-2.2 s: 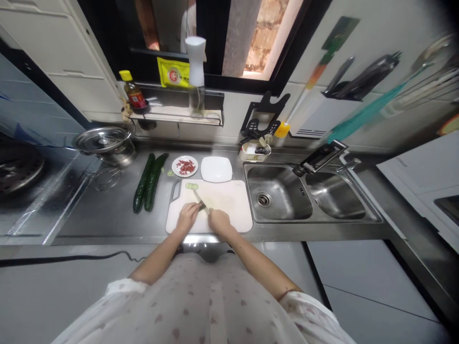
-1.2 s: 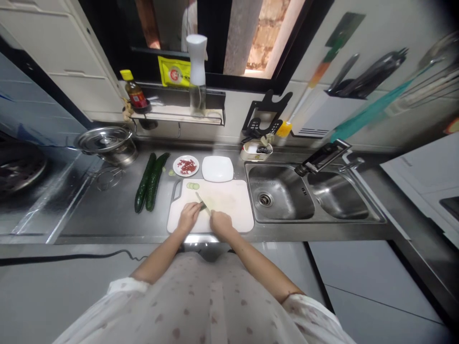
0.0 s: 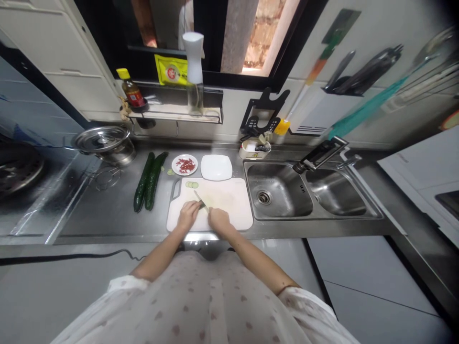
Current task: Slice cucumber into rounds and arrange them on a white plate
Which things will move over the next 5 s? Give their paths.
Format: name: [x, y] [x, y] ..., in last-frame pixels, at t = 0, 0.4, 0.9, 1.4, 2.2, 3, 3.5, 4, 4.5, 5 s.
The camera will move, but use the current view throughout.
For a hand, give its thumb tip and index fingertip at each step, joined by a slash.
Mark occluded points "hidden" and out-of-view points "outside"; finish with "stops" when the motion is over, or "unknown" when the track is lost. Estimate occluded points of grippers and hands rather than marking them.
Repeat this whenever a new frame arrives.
kitchen knife with black handle: [203, 204] [200, 199] [204, 205] [201, 200] [204, 205] [201, 201] [207, 207] [214, 207] [217, 206] [221, 209]
left hand: [198, 207]/[202, 203] [198, 207]/[202, 203] [198, 207]/[203, 203] [199, 207]/[203, 203] [198, 207]/[202, 202] [198, 206]/[202, 202] [198, 206]/[202, 202] [197, 206]/[200, 201] [189, 197]/[190, 192] [211, 201]/[211, 200]
right hand: [212, 213]/[209, 213] [209, 209]/[206, 209] [213, 215]/[211, 215] [211, 210]/[208, 210] [214, 216]/[212, 216] [211, 210]/[208, 210] [217, 219]/[214, 218] [222, 216]/[222, 217] [227, 212]/[226, 209] [229, 212]/[227, 205]

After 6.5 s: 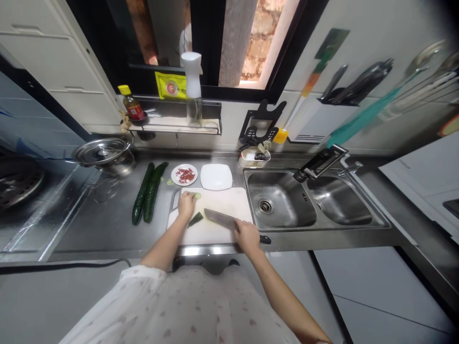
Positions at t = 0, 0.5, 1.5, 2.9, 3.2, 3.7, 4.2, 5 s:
kitchen knife with black handle: [224, 220] [225, 220] [215, 208] [203, 214] [200, 210] [205, 217] [202, 212] [202, 214]
left hand: [195, 197]/[196, 194] [194, 196]/[196, 195] [195, 216]/[197, 213] [198, 218]/[201, 214] stops
right hand: [237, 230]/[235, 221] [237, 229]/[235, 220] [222, 218]/[220, 221] [210, 223]/[210, 222] [206, 218]/[205, 216] [213, 228]/[212, 228] [209, 222]/[208, 220] [211, 225]/[209, 224]

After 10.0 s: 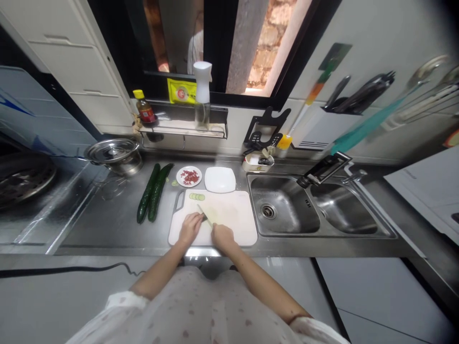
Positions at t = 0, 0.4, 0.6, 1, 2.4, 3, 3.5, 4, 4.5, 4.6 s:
kitchen knife with black handle: [207, 217] [205, 215] [203, 212] [202, 212] [204, 215] [209, 220] [215, 222] [217, 221] [220, 227] [222, 227]
left hand: [200, 220]/[204, 216] [201, 219]/[205, 215] [200, 219]/[205, 215] [201, 219]/[205, 216] [201, 220]/[205, 216] [200, 218]/[203, 215] [199, 217]/[202, 214] [192, 208]/[192, 204] [214, 217]/[212, 215] [214, 218]/[214, 218]
right hand: [216, 229]/[214, 230] [215, 226]/[212, 226] [211, 222]/[209, 222] [210, 220]/[208, 220] [214, 225]/[211, 226] [218, 232]/[216, 231] [224, 233]/[223, 234] [228, 231]/[227, 223] stops

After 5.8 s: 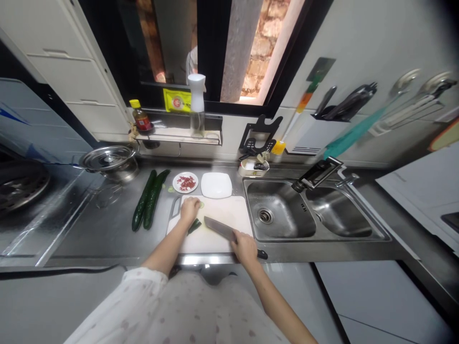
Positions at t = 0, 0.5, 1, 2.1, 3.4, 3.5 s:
kitchen knife with black handle: [224, 230] [224, 230] [224, 230] [222, 224] [215, 218] [214, 218]
left hand: [199, 203]/[200, 203] [199, 205]/[201, 205] [198, 205]/[202, 204] [192, 204]/[192, 198] [193, 222]/[196, 219] [194, 223]/[197, 219]
right hand: [234, 241]/[233, 231] [234, 240]/[233, 232] [235, 241]/[234, 234] [231, 232]/[230, 232] [221, 227]/[222, 232] [219, 228]/[220, 232]

